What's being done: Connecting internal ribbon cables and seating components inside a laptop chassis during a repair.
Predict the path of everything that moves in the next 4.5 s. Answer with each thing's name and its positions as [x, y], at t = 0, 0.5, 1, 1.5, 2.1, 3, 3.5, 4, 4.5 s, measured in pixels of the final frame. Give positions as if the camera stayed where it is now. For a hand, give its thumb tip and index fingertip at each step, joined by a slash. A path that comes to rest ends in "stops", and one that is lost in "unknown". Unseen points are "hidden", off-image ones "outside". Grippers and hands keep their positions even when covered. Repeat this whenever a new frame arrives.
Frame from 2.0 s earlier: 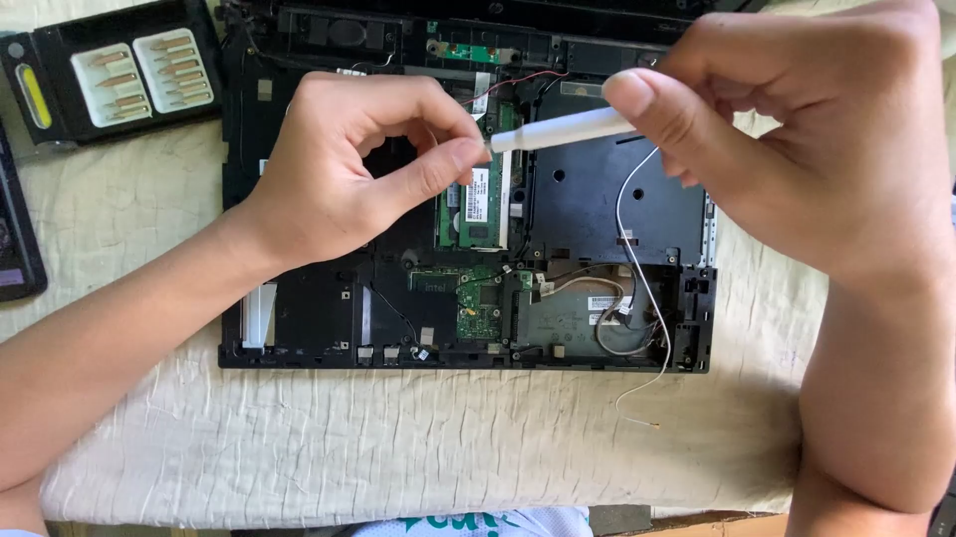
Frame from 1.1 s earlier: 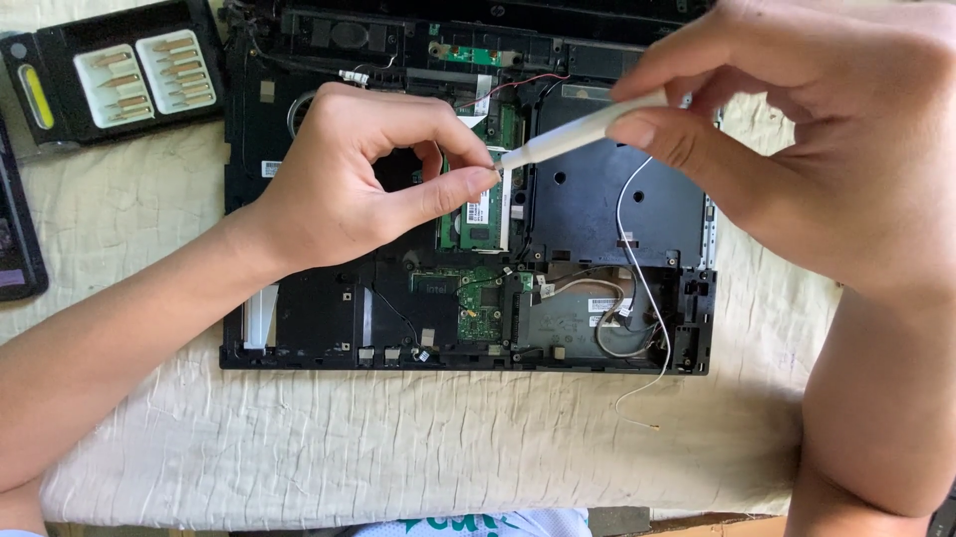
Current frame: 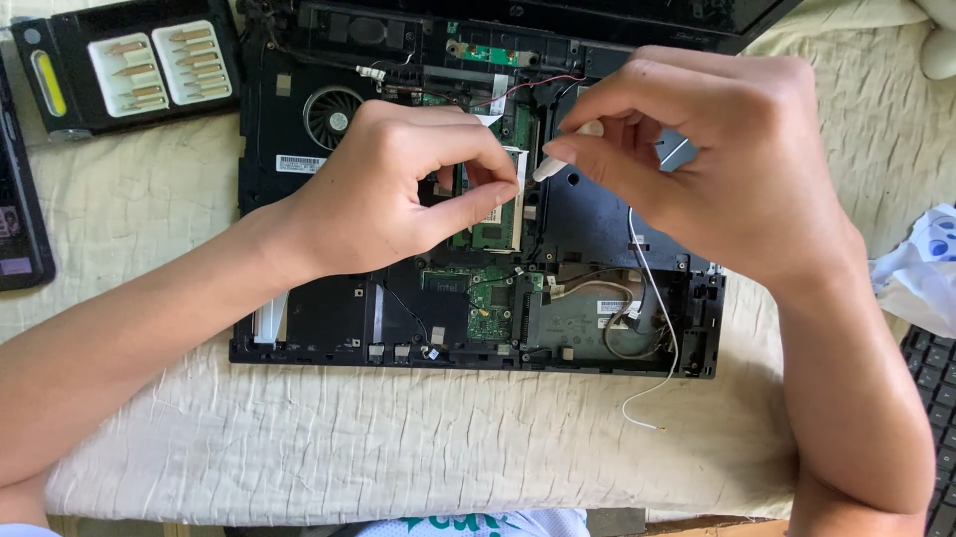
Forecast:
white precision screwdriver: [566, 152] [565, 142] [547, 167] [572, 146] [548, 169] [547, 172] [533, 173] [540, 176] hidden
right hand: [549, 133]/[580, 143] [551, 125]/[582, 116] [633, 132]/[571, 165] [546, 150]/[529, 132] [558, 149]/[539, 133] [550, 157]/[557, 157] [540, 169]/[589, 168] [546, 163]/[532, 149] [535, 160]/[596, 180]

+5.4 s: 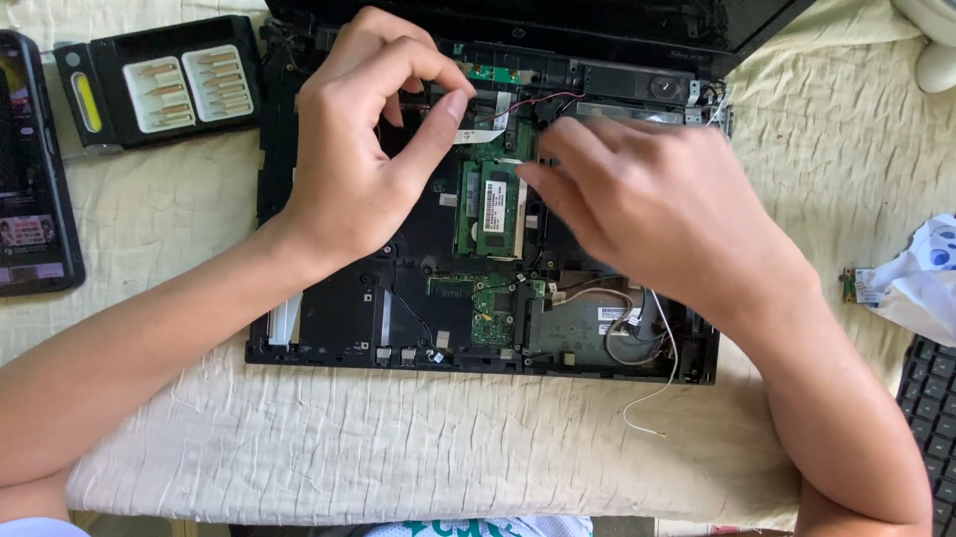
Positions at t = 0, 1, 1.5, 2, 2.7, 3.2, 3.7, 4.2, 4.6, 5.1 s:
white precision screwdriver: hidden [543, 187] hidden hidden [537, 188] [551, 174] [554, 183] [535, 188] [539, 187] [529, 218]
left hand: [461, 92]/[464, 100] [438, 105]/[461, 99] [444, 110]/[463, 107] [446, 112]/[464, 109] [449, 114]/[464, 109] [447, 114]/[466, 108] [445, 113]/[466, 112] [446, 114]/[465, 111] [453, 119]/[466, 119] [453, 121]/[469, 123]
right hand: [528, 170]/[566, 168] [547, 170]/[588, 175] [532, 172]/[540, 156] [544, 186]/[520, 171] [551, 165]/[538, 160] [548, 154]/[529, 118] [546, 157]/[585, 168] [544, 176]/[525, 160] [534, 162]/[567, 171] [549, 193]/[512, 204]

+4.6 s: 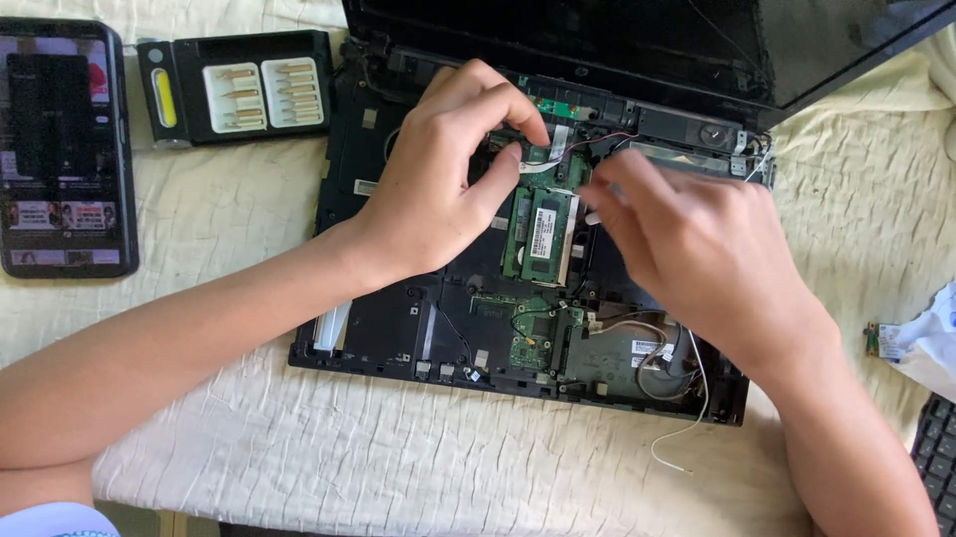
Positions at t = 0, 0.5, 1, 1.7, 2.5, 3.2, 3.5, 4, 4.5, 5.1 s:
white precision screwdriver: [595, 218] [590, 247] hidden hidden hidden hidden hidden hidden hidden hidden
left hand: [518, 145]/[533, 147] [517, 147]/[534, 151] [502, 138]/[527, 146] stops
right hand: [592, 193]/[623, 205] [611, 225]/[576, 233] [453, 289]/[499, 284] [441, 309]/[436, 327] [430, 291]/[469, 293] [441, 308]/[486, 296] [460, 289]/[462, 272] [471, 286]/[464, 278] [466, 305]/[452, 306] [471, 310]/[430, 281]

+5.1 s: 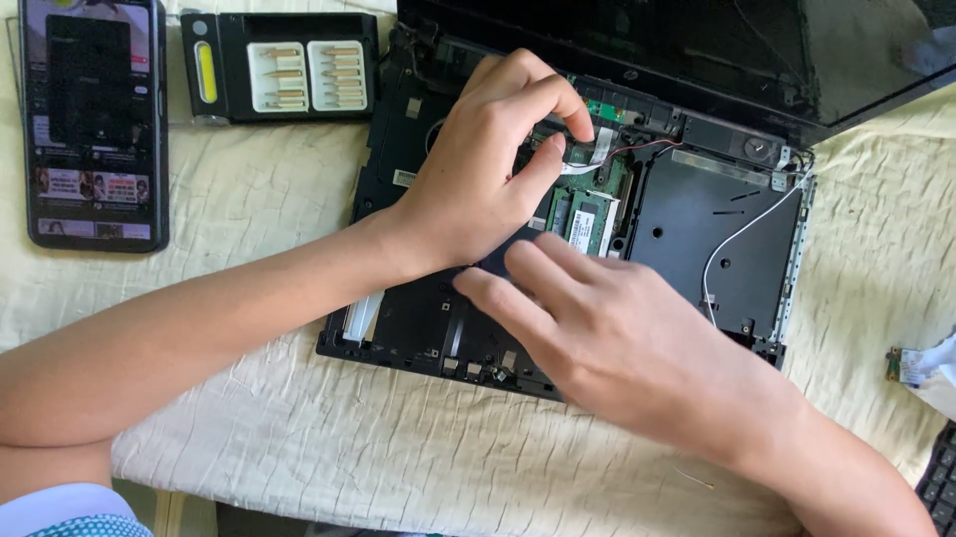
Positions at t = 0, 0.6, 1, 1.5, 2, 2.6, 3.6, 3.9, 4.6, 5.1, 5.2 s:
white precision screwdriver: hidden hidden [519, 287] hidden hidden [493, 380] [497, 373] [498, 371] [503, 371] stops
right hand: [511, 308]/[472, 275] [516, 301]/[491, 302] [489, 300]/[548, 290] [493, 325]/[486, 313] [509, 367]/[493, 357] [446, 455]/[470, 416] [484, 378]/[474, 367] [479, 383]/[464, 372] [496, 369]/[488, 382] [459, 393]/[482, 371] [470, 382]/[487, 379]

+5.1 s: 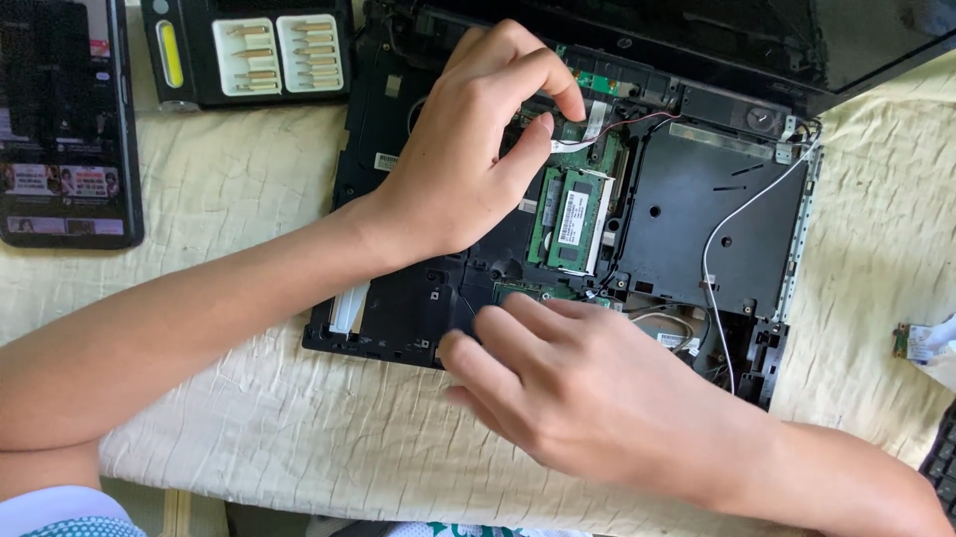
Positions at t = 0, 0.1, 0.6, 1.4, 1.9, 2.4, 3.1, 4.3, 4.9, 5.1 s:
right hand: [447, 384]/[470, 361] [459, 372]/[476, 369] [460, 381]/[487, 349] [475, 374]/[506, 387] [473, 371]/[461, 347] [502, 358]/[484, 363] [483, 377]/[471, 369] [500, 380]/[477, 354] [455, 387]/[510, 381] [473, 368]/[475, 355]

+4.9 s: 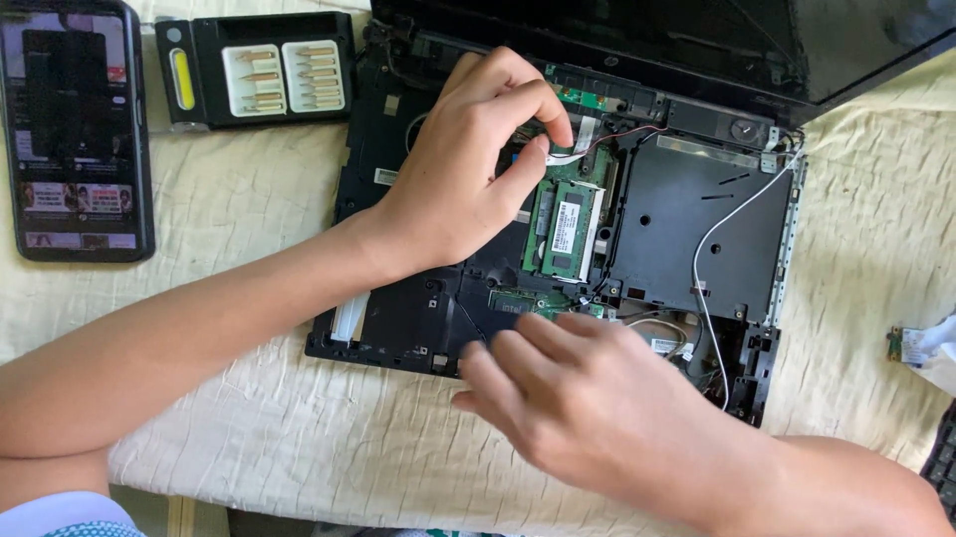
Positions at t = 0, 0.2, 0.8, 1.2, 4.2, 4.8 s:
white precision screwdriver: hidden hidden hidden hidden [767, 175] [830, 173]
right hand: [452, 394]/[505, 388] [469, 376]/[471, 363] [461, 397]/[457, 352] [455, 398]/[505, 395] [697, 168]/[704, 179] [724, 140]/[734, 148]

